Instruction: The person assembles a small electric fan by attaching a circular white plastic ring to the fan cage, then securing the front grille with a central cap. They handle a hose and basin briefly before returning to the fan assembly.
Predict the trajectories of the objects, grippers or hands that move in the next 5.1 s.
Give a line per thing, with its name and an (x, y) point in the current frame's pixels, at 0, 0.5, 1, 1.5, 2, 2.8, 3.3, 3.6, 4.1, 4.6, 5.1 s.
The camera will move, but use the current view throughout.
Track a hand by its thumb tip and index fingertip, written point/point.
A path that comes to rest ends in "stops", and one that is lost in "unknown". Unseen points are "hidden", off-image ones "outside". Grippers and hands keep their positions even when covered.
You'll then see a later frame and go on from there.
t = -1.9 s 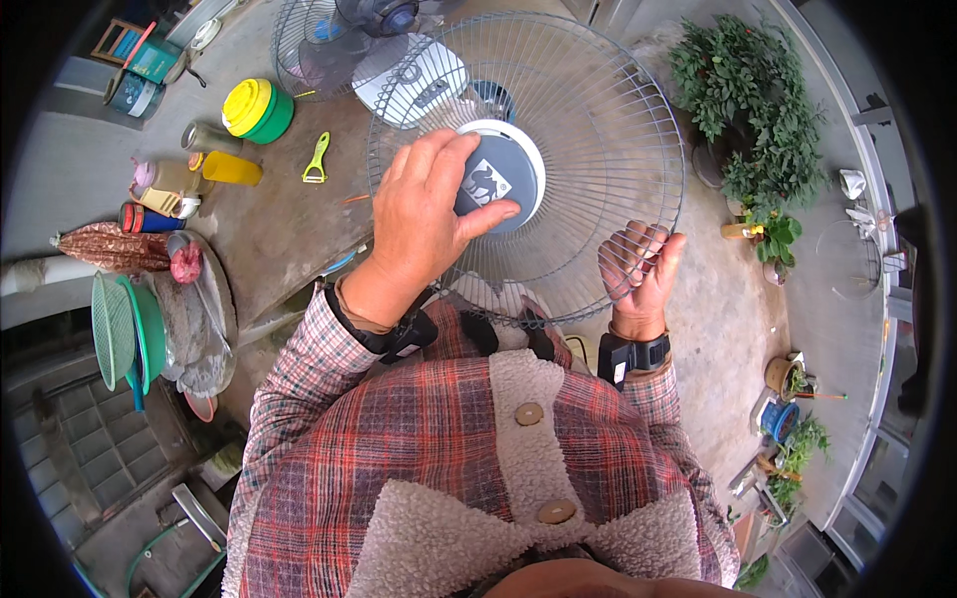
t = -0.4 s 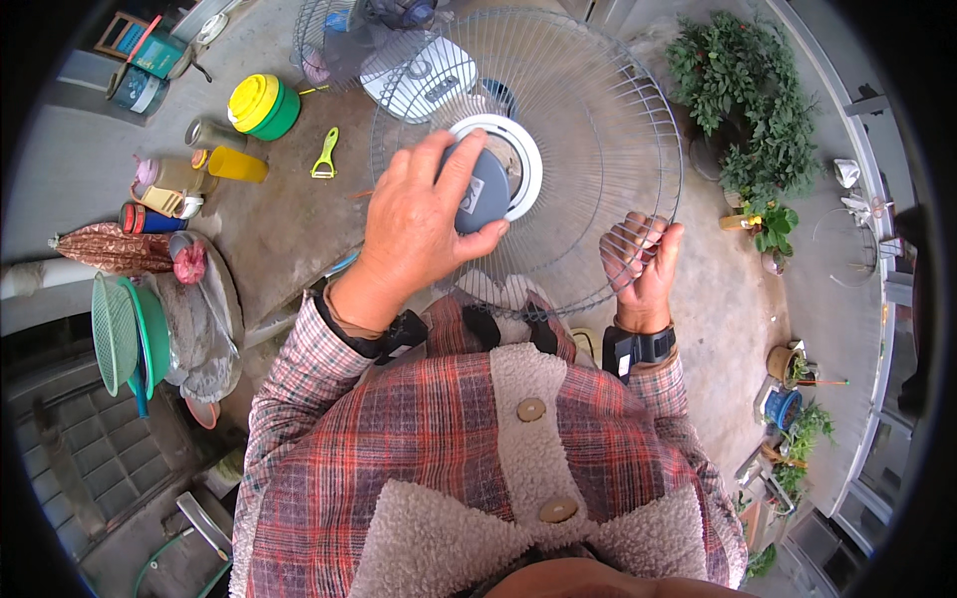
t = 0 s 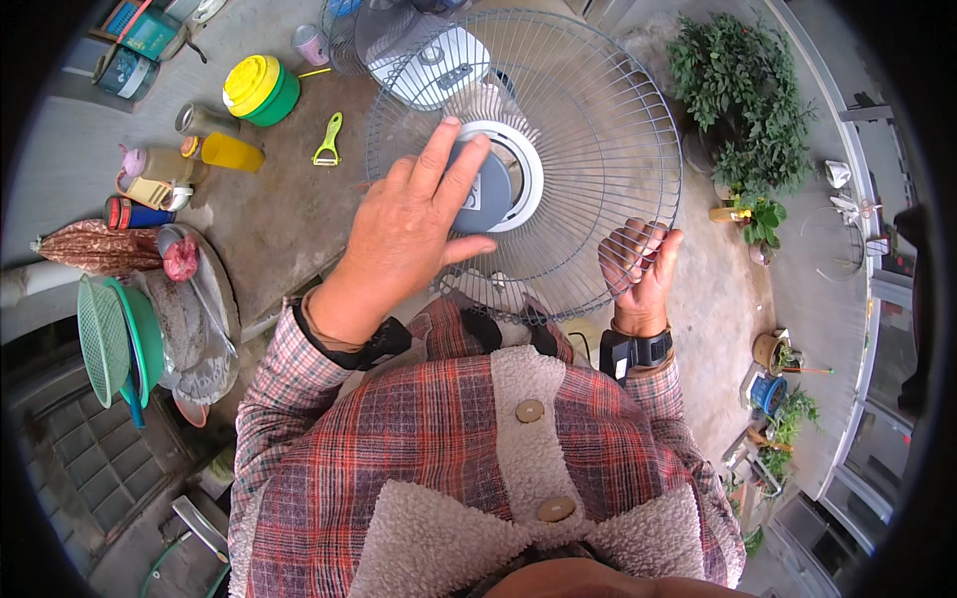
wire front fan grille with white ring: (523, 167) (526, 159) (559, 149) (551, 142) (551, 129) (572, 128) (611, 132) (624, 130) (625, 137) (619, 148) (607, 163)
round gray fan cap with logo: (473, 187) (484, 176) (533, 175) (521, 161) (484, 159) (446, 134) (501, 110) (561, 121) (606, 143) (609, 165) (600, 166)
left hand: (471, 237)/(480, 144) (505, 226)/(463, 130) (563, 211)/(497, 132) (551, 184)/(480, 117) (514, 160)/(408, 82) (429, 110)/(404, 102) (513, 105)/(465, 79) (591, 146)/(543, 79) (632, 198)/(610, 103) (637, 223)/(613, 133) (609, 216)/(608, 143)
right hand: (685, 231)/(649, 253) (691, 213)/(657, 237) (714, 200)/(683, 224) (706, 182)/(673, 206) (709, 174)/(674, 200) (690, 152)/(574, 150) (664, 131)/(549, 98) (704, 131)/(569, 98) (680, 119)/(578, 110) (645, 127)/(569, 125) (636, 125)/(571, 122)

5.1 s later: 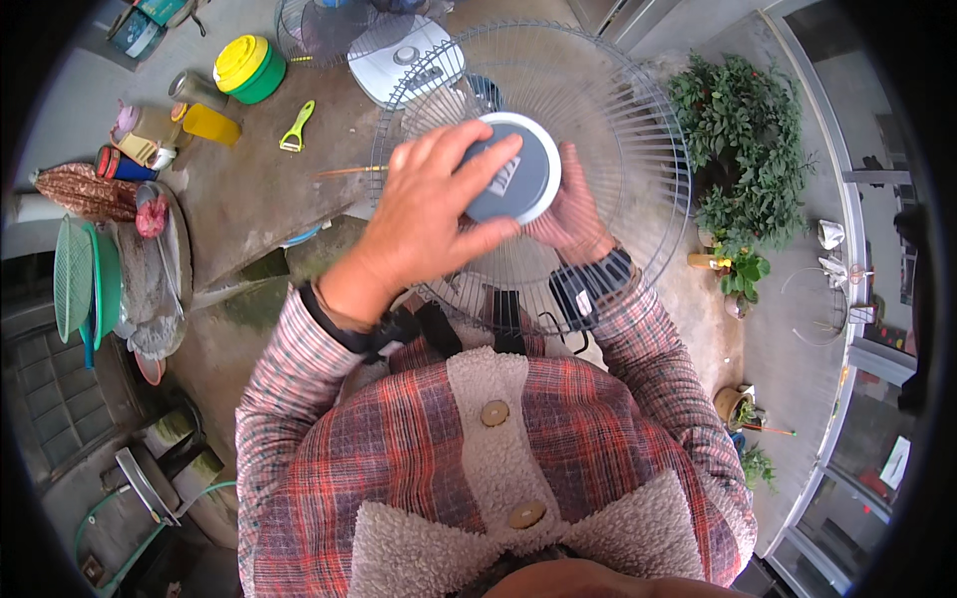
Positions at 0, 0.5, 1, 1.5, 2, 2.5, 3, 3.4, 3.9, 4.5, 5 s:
round gray fan cap with logo: (501, 172) (493, 159) (497, 162) (489, 160) (487, 166) (483, 174) (497, 169) (496, 182) (495, 186) stops
left hand: (507, 228)/(513, 147) (481, 201)/(500, 132) (491, 204)/(512, 141) (486, 205)/(515, 142) (474, 211)/(525, 150) (476, 218)/(522, 158) (496, 234)/(482, 154) (509, 256)/(509, 145) (509, 254)/(513, 149) (529, 250)/(501, 143) (503, 248)/(499, 133)
right hand: (570, 135)/(494, 127) (551, 118)/(481, 119) (561, 118)/(483, 116) (555, 116)/(477, 116) (551, 122)/(471, 121) unknown

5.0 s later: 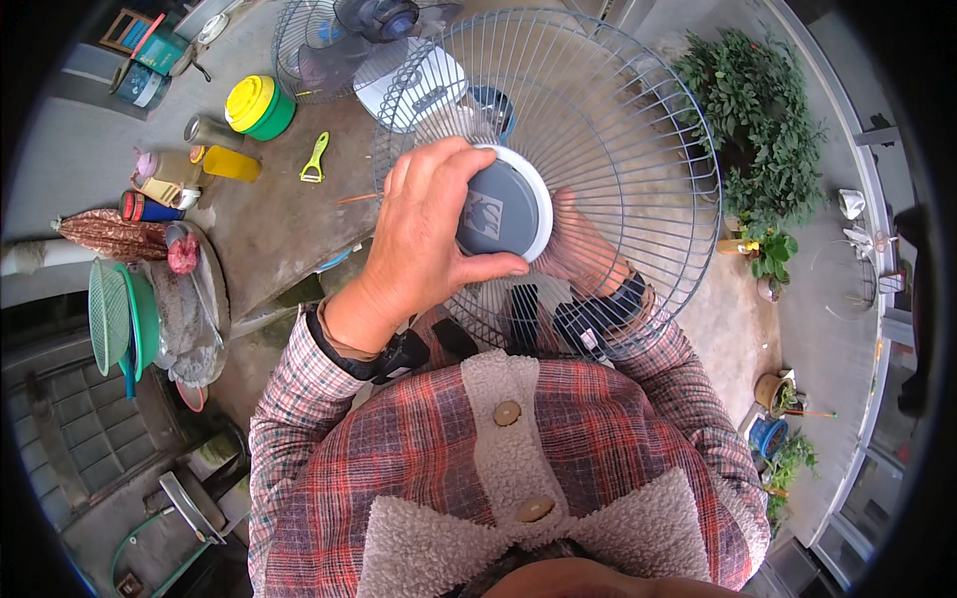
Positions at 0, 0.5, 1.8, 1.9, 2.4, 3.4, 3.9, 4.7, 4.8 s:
wire front fan grille with white ring: (544, 188) (540, 187) (545, 188) (545, 189) (559, 183) (609, 170) (611, 175) (557, 193) (549, 192)
round gray fan cap with logo: (492, 208) (489, 207) (499, 227) (500, 221) (539, 187) (543, 189) (539, 202) (534, 189) (519, 191)
left hand: (513, 262)/(490, 156) (454, 183)/(470, 152) (494, 200)/(493, 180) (495, 197)/(495, 172) (498, 220)/(479, 164) (538, 249)/(548, 178) (536, 259)/(550, 186) (426, 147)/(405, 119) (398, 139)/(398, 129)
right hand: (559, 178)/(473, 172) (553, 182)/(478, 174) (526, 168)/(475, 161) (520, 180)/(475, 169) (629, 186)/(524, 154) (557, 141)/(516, 125) (552, 149)/(515, 138) (610, 192)/(524, 128) (585, 179)/(499, 131)

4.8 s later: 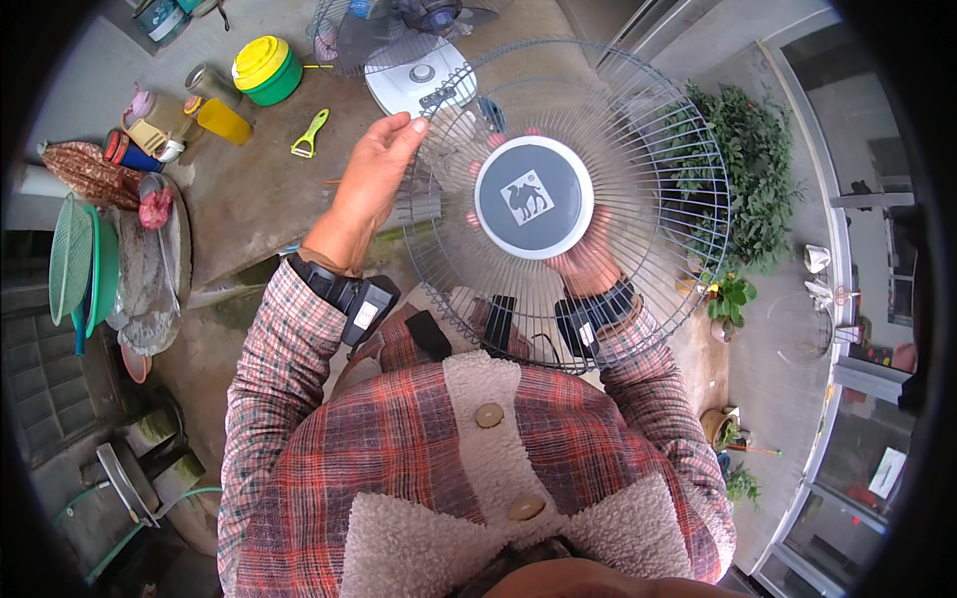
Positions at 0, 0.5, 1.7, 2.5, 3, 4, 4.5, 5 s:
wire front fan grille with white ring: (559, 202) (507, 171) (466, 86) (430, 32) (422, 22) (426, 24) (411, 26) (408, 41)
round gray fan cap with logo: (531, 196) (477, 201) (480, 120) (446, 60) (433, 49) (434, 54) hidden hidden
left hand: (421, 124)/(416, 116) (346, 132)/(377, 138) (369, 171)/(393, 144) (361, 125)/(364, 97) (355, 102)/(355, 85) (352, 103)/(356, 81) (347, 112)/(353, 93) (345, 121)/(351, 113)
right hand: (605, 193)/(529, 137) (696, 215)/(620, 184) (599, 81)/(565, 46) outside outside (533, 7)/outside (520, 2)/outside (513, 9)/outside

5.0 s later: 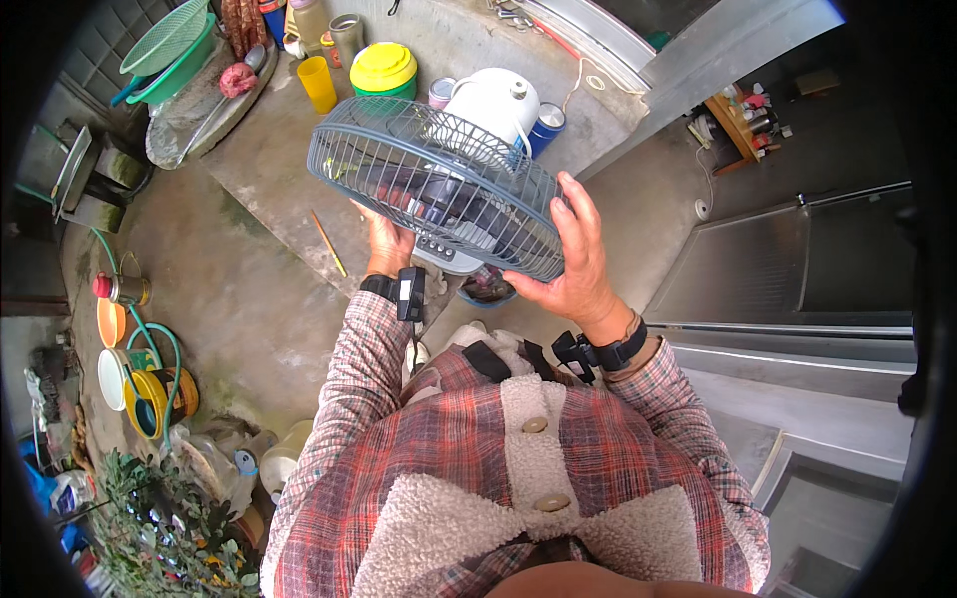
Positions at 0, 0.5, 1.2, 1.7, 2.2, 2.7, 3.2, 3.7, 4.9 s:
wire front fan grille with white ring: (434, 194) (429, 193) (443, 206) (456, 199) (450, 225) (402, 264) (362, 279) (355, 247) (353, 222)
round gray fan cap with logo: hidden hidden hidden (439, 231) (431, 260) (396, 268) (365, 277) (354, 251) (350, 238)
left hand: (351, 197)/(382, 186) (353, 197)/(386, 186) (354, 198)/(392, 185) (356, 205)/(399, 186) (351, 224)/(393, 202) (332, 250)/(361, 236) (265, 298)/(303, 279) (299, 311)/(298, 296) (432, 497)/(434, 494)
right hand: (509, 271)/(552, 199) (508, 270)/(550, 203) (510, 268)/(564, 191) (510, 265)/(585, 183) (502, 298)/(558, 239) (459, 339)/(457, 277) (411, 339)/(379, 340) (421, 285)/(410, 284) (519, 349)/(519, 349)

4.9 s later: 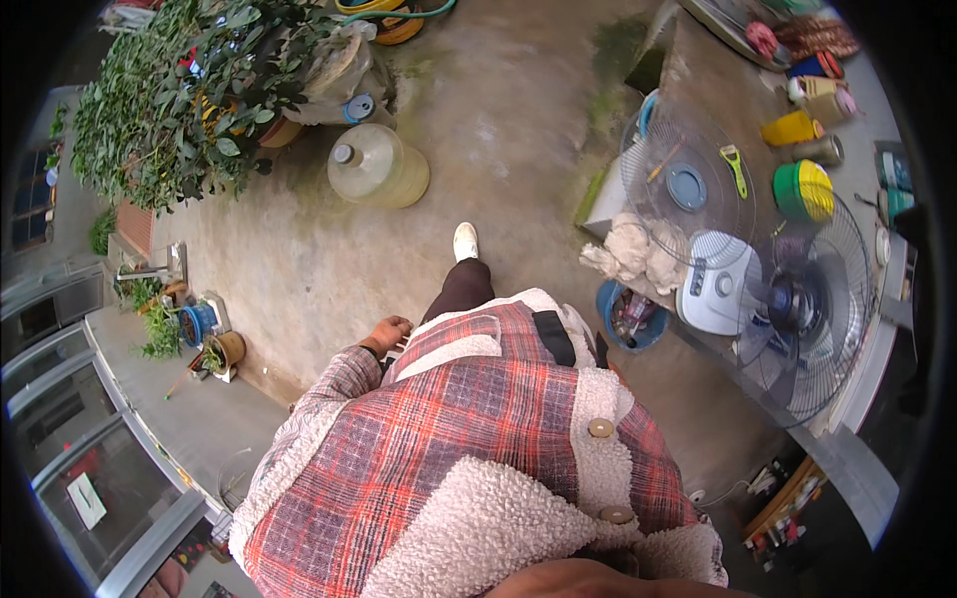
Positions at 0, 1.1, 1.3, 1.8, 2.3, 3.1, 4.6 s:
left hand: (411, 323)/(411, 322) (382, 192)/(388, 194) (388, 149)/(394, 152) (394, 80)/(400, 85) (397, 23)/(399, 27) outside/(421, 3) outside
right hand: (589, 369)/(586, 368) (523, 150)/(526, 152) (539, 133)/(539, 134) (550, 93)/(546, 96) (529, 22)/(529, 24) outside outside

